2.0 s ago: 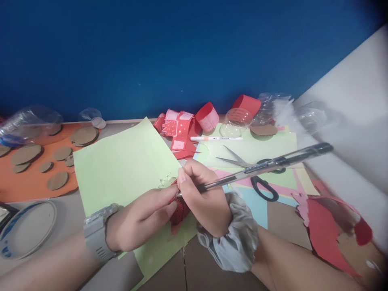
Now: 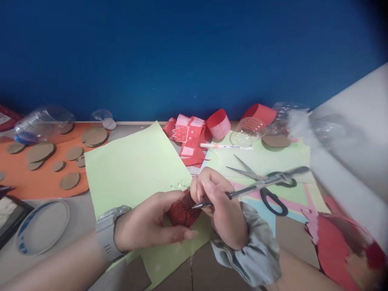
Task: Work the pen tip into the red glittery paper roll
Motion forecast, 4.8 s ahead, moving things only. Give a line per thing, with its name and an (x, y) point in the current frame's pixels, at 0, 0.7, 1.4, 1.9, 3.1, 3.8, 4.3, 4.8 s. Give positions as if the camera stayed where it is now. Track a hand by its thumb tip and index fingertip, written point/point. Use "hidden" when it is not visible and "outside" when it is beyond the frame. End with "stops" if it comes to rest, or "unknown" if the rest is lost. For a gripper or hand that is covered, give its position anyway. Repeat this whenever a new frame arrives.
black and clear pen: (249, 189) (208, 194) (255, 209) (245, 200) (262, 217) (258, 210) (268, 210) (276, 220)
left hand: (196, 232)/(192, 221) (196, 239)/(190, 212) (199, 226)/(195, 205) (197, 224)/(189, 211) (198, 240)/(194, 222) (190, 219)/(187, 233) (188, 219)/(185, 231) (186, 220)/(189, 230)
right hand: (202, 177)/(202, 197) (201, 170)/(199, 185) (184, 188)/(198, 190) (199, 180)/(204, 197) (197, 194)/(203, 210) (198, 191)/(207, 211) (198, 193)/(209, 213) (199, 193)/(210, 215)

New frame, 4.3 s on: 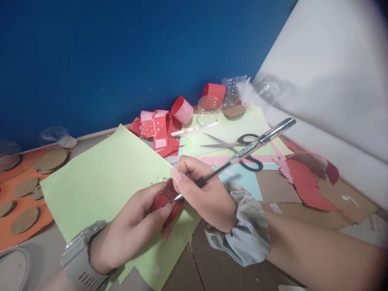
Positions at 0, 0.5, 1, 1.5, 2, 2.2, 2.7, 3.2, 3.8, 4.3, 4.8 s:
black and clear pen: (233, 161) (241, 167) (236, 161) (239, 160) (241, 160) (241, 159) (239, 159) (237, 159) (232, 158) stops
left hand: (173, 205)/(173, 219) (171, 207)/(176, 216) (171, 206)/(176, 216) (174, 205)/(173, 218) (173, 205)/(174, 217) (173, 211)/(174, 215) (176, 213)/(179, 208) (174, 214)/(177, 208) (181, 214)/(175, 210) (178, 214)/(174, 214) (176, 213)/(176, 212)

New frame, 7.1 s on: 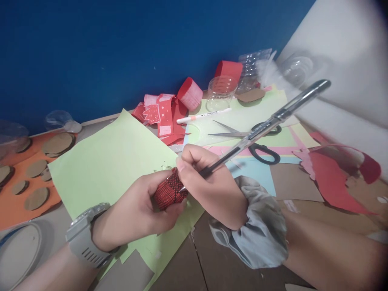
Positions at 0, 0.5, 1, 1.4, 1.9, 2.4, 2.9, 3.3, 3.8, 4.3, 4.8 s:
black and clear pen: (249, 141) (257, 143) (258, 143) (250, 145) (242, 148) (239, 148) (240, 146) (242, 147) stops
left hand: (178, 204)/(176, 201) (179, 205)/(179, 199) (179, 206)/(175, 201) (182, 202)/(180, 195) (183, 203)/(181, 195) (183, 202)/(177, 196) (184, 204)/(177, 198) (181, 204)/(177, 197) (184, 203)/(178, 196) (185, 204)/(176, 198) (184, 203)/(176, 199)
right hand: (176, 163)/(195, 178) (177, 162)/(199, 179) (172, 168)/(197, 182) (174, 165)/(194, 182) (171, 171)/(194, 181) (173, 167)/(194, 183) (172, 168)/(191, 182) (173, 167)/(195, 181) (175, 167)/(193, 182) (171, 171)/(196, 184) (173, 169)/(193, 185)

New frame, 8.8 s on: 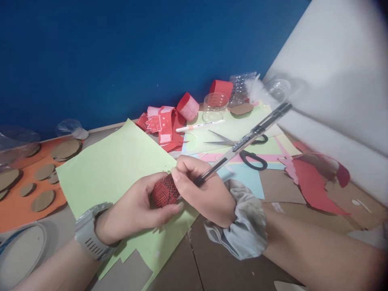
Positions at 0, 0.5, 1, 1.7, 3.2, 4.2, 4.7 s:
black and clear pen: (232, 153) (233, 152) (233, 152) (235, 152) (229, 153) (241, 158) (243, 157)
right hand: (171, 172)/(192, 184) (172, 173)/(192, 185) (172, 171)/(192, 185) (172, 172)/(192, 186) (172, 171)/(188, 184) (172, 176)/(189, 190) (173, 180)/(187, 191)

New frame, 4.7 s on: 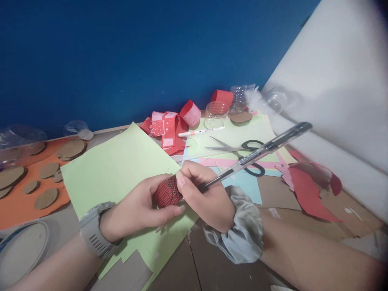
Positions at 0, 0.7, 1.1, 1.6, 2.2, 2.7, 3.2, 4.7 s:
black and clear pen: (242, 163) (241, 163) (241, 163) (235, 160) (233, 162) (229, 161) stops
right hand: (176, 183)/(190, 193) (177, 180)/(195, 191) (176, 181)/(194, 192) (175, 175)/(192, 189) stops

